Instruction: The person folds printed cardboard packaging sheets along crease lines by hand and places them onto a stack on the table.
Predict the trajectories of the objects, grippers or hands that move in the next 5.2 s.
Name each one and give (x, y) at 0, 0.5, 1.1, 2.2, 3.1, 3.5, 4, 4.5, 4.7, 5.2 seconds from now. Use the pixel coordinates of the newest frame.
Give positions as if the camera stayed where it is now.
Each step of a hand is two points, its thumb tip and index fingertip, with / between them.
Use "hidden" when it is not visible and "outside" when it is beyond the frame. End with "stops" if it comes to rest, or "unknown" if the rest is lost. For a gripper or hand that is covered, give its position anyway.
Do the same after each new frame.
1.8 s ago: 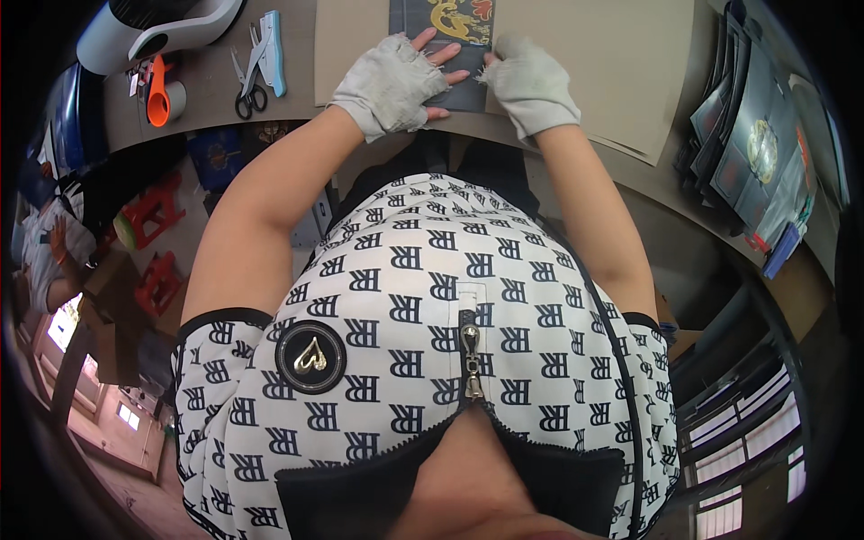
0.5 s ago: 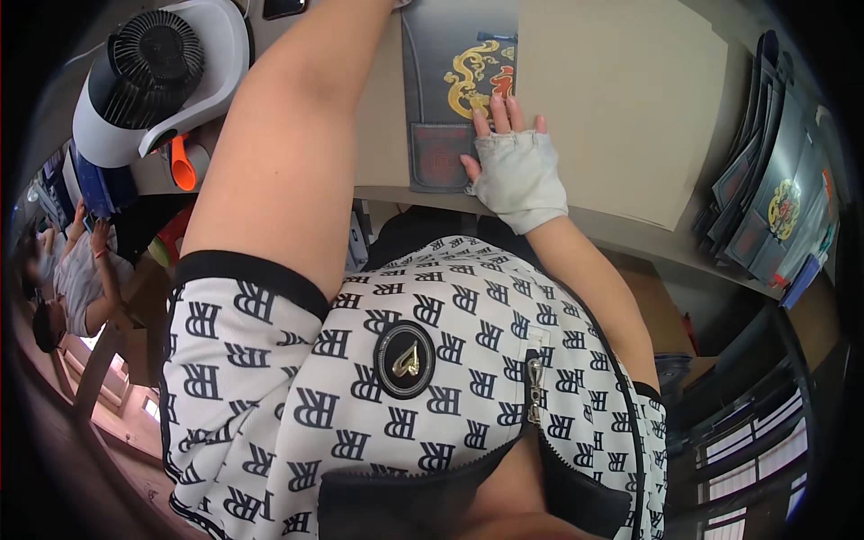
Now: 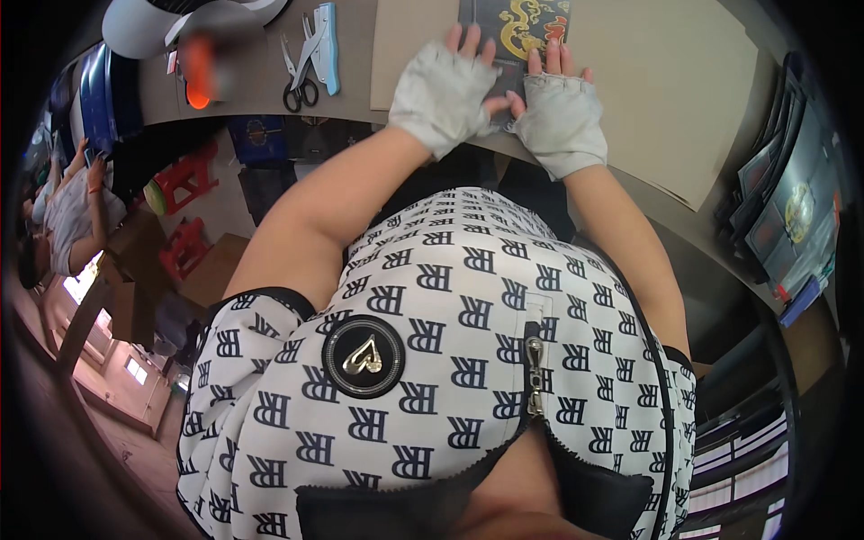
grey cardboard packaging sheet with gold emblem: (594, 65) (594, 71) (587, 74) (550, 56) (550, 40) (554, 28) (553, 21) (560, 34) (562, 32) (557, 42)
left hand: (493, 90)/(481, 42) (527, 93)/(524, 22) (497, 126)/(526, 61) (504, 84)/(532, 57) (510, 84)/(532, 56) (528, 69)/(547, 31) (528, 73)/(543, 34) (532, 94)/(546, 53) (533, 96)/(548, 53) (534, 88)/(547, 48)
right hand: (513, 97)/(531, 53) (679, 130)/(700, 128) (639, 123)/(681, 82) (559, 79)/(578, 32) (558, 71)/(577, 28) (552, 74)/(568, 31) (554, 78)/(569, 34) (614, 17)/outside outside (604, 56)/(635, 23)

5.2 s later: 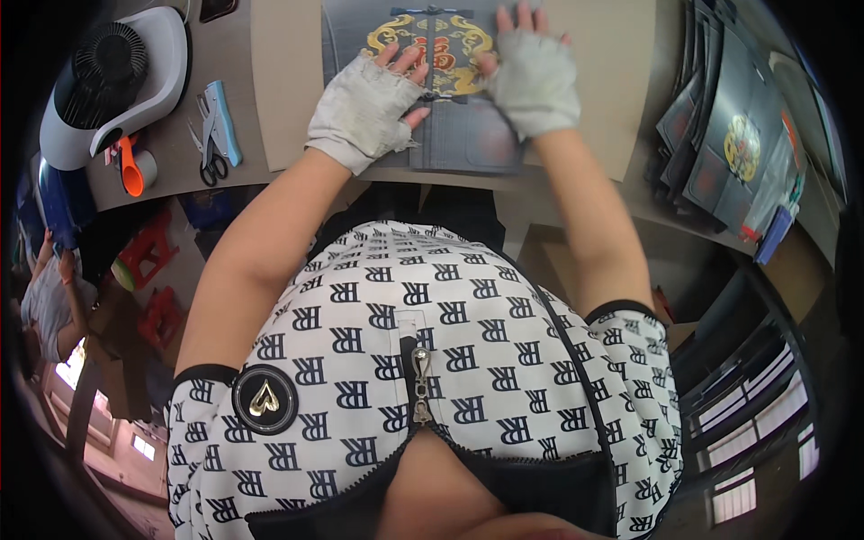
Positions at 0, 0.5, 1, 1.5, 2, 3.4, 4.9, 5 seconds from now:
grey cardboard packaging sheet with gold emblem: (432, 57) (432, 41) (410, 68) (393, 73) (442, 28) (456, 22) (434, 40) (433, 40)
left hand: (418, 110)/(422, 67) (417, 97)/(421, 57) (395, 6)/outside (374, 3)/outside (382, 132)/(380, 80) (402, 101)/(425, 76) (376, 129)/(402, 91) (376, 129)/(402, 92)
right hand: (484, 55)/(510, 11) (479, 176)/(506, 133) outside outside (471, 156)/(488, 104) (454, 95)/(450, 59) (424, 119)/(415, 84) (421, 119)/(415, 83)

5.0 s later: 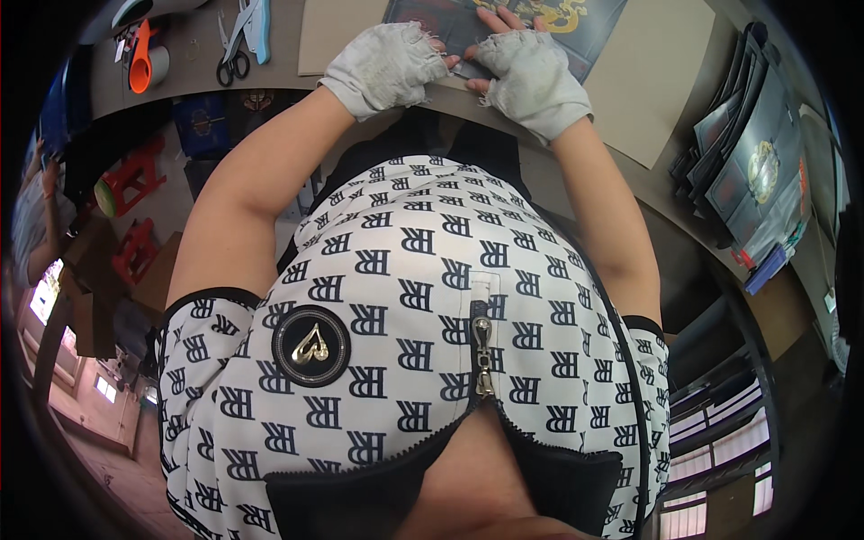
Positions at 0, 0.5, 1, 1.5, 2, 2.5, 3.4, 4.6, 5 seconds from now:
grey cardboard packaging sheet with gold emblem: (502, 16) (504, 20) (506, 17) (510, 13) (515, 8) (521, 3) (530, 6) (534, 23) (536, 19)
left hand: (417, 90)/(455, 58) (417, 93)/(454, 60) (420, 94)/(456, 61) (454, 77)/(474, 45) (440, 86)/(475, 64) (443, 92)/(466, 67) (456, 97)/(493, 73) (450, 142)/(489, 110) (455, 118)/(495, 92)
right hand: (476, 87)/(477, 51) (476, 82)/(476, 51) (480, 81)/(479, 52) (473, 79)/(472, 42) (490, 70)/(506, 22) (460, 90)/(465, 34) (506, 117)/(526, 72) outside (568, 57)/(590, 18)

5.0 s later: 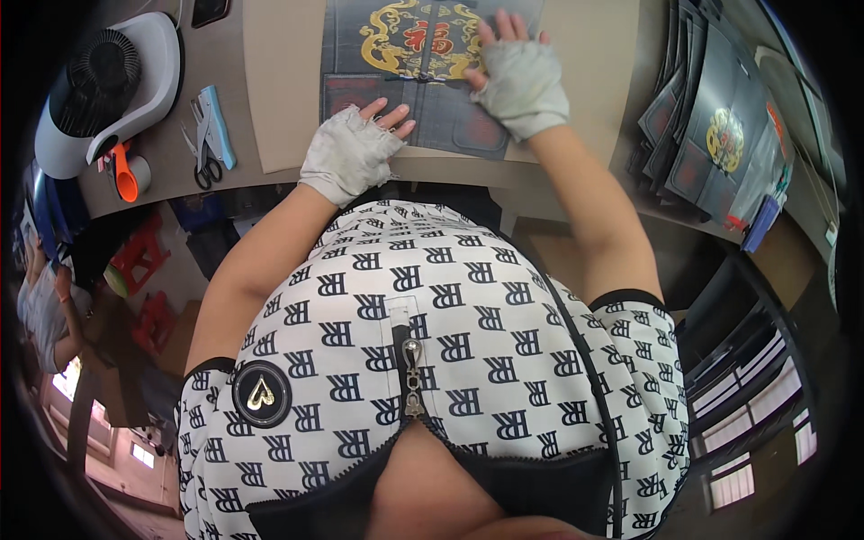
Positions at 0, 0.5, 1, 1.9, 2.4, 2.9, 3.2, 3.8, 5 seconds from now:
grey cardboard packaging sheet with gold emblem: (428, 43) (442, 44) (402, 32) (329, 53) (331, 41) (482, 30) (699, 108) (713, 121) (701, 117)
grey cardboard packaging sheet with gold emblem: (591, 67) (591, 67) (591, 67) (591, 67) (591, 67) (591, 67) (591, 67) (369, 40) (333, 62)
left hand: (382, 159)/(410, 126) (395, 135)/(416, 116) (349, 91)/(343, 55) outside (305, 166)/(270, 128) (338, 54)/(325, 46) (581, 69)/(568, 30) (248, 97)/(198, 89) (189, 108)/(190, 78)
right hand: (472, 68)/(481, 21) (463, 155)/(499, 114) (495, 114)/(534, 83) outside (399, 185)/(413, 134) (544, 75)/(552, 76) (711, 149)/(728, 156) (620, 100)/(647, 86) (505, 86)/(565, 85)

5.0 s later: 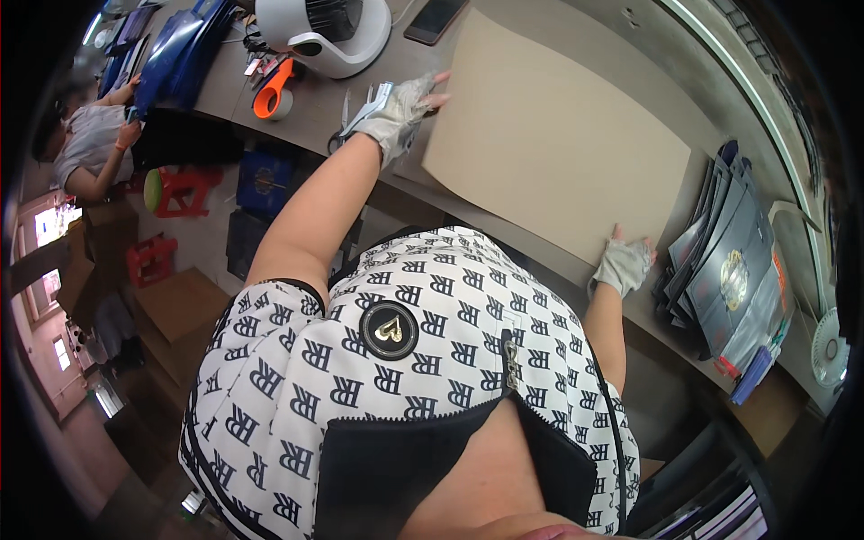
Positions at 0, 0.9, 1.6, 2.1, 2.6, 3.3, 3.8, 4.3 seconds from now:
grey cardboard packaging sheet with gold emblem: (547, 148) (575, 149) (598, 172) (603, 177) (605, 185) (602, 163) (600, 131) (612, 125)
left hand: (455, 96)/(450, 79) (548, 155)/(560, 122) (498, 213)/(520, 185) (498, 211)/(518, 183) (497, 210)/(517, 184) (497, 212)/(514, 185) (464, 133)/(459, 100) (514, 77)/(502, 38)
right hand: (614, 226)/(649, 239) (533, 183)/(543, 200) (528, 179)/(532, 195) (530, 176)/(526, 191) (525, 175)/(522, 193) (525, 186)/(534, 188) (501, 190)/(527, 161) (480, 222)/(506, 190)

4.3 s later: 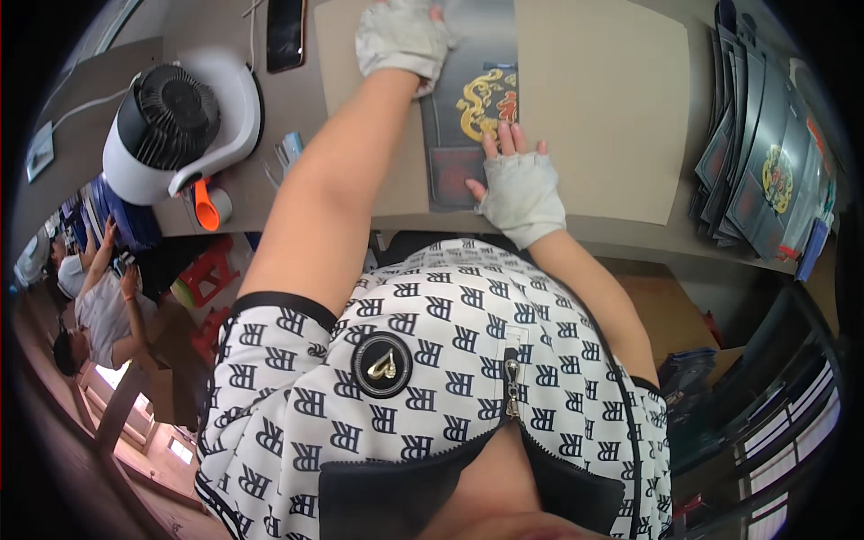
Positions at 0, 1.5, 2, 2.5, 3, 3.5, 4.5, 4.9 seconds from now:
grey cardboard packaging sheet with gold emblem: (547, 101) (519, 77) (539, 83) (498, 81) stops
left hand: (437, 11)/outside (394, 70)/(371, 60) (456, 82)/(444, 50) (456, 89)/(439, 60) (456, 89)/(438, 61) (456, 91)/(442, 61) (481, 101)/(483, 71) (477, 106)/(488, 74)
right hand: (475, 182)/(490, 137) (560, 126)/(582, 113) (644, 129)/(660, 132) (512, 134)/(507, 89) (499, 123)/(501, 71) unknown

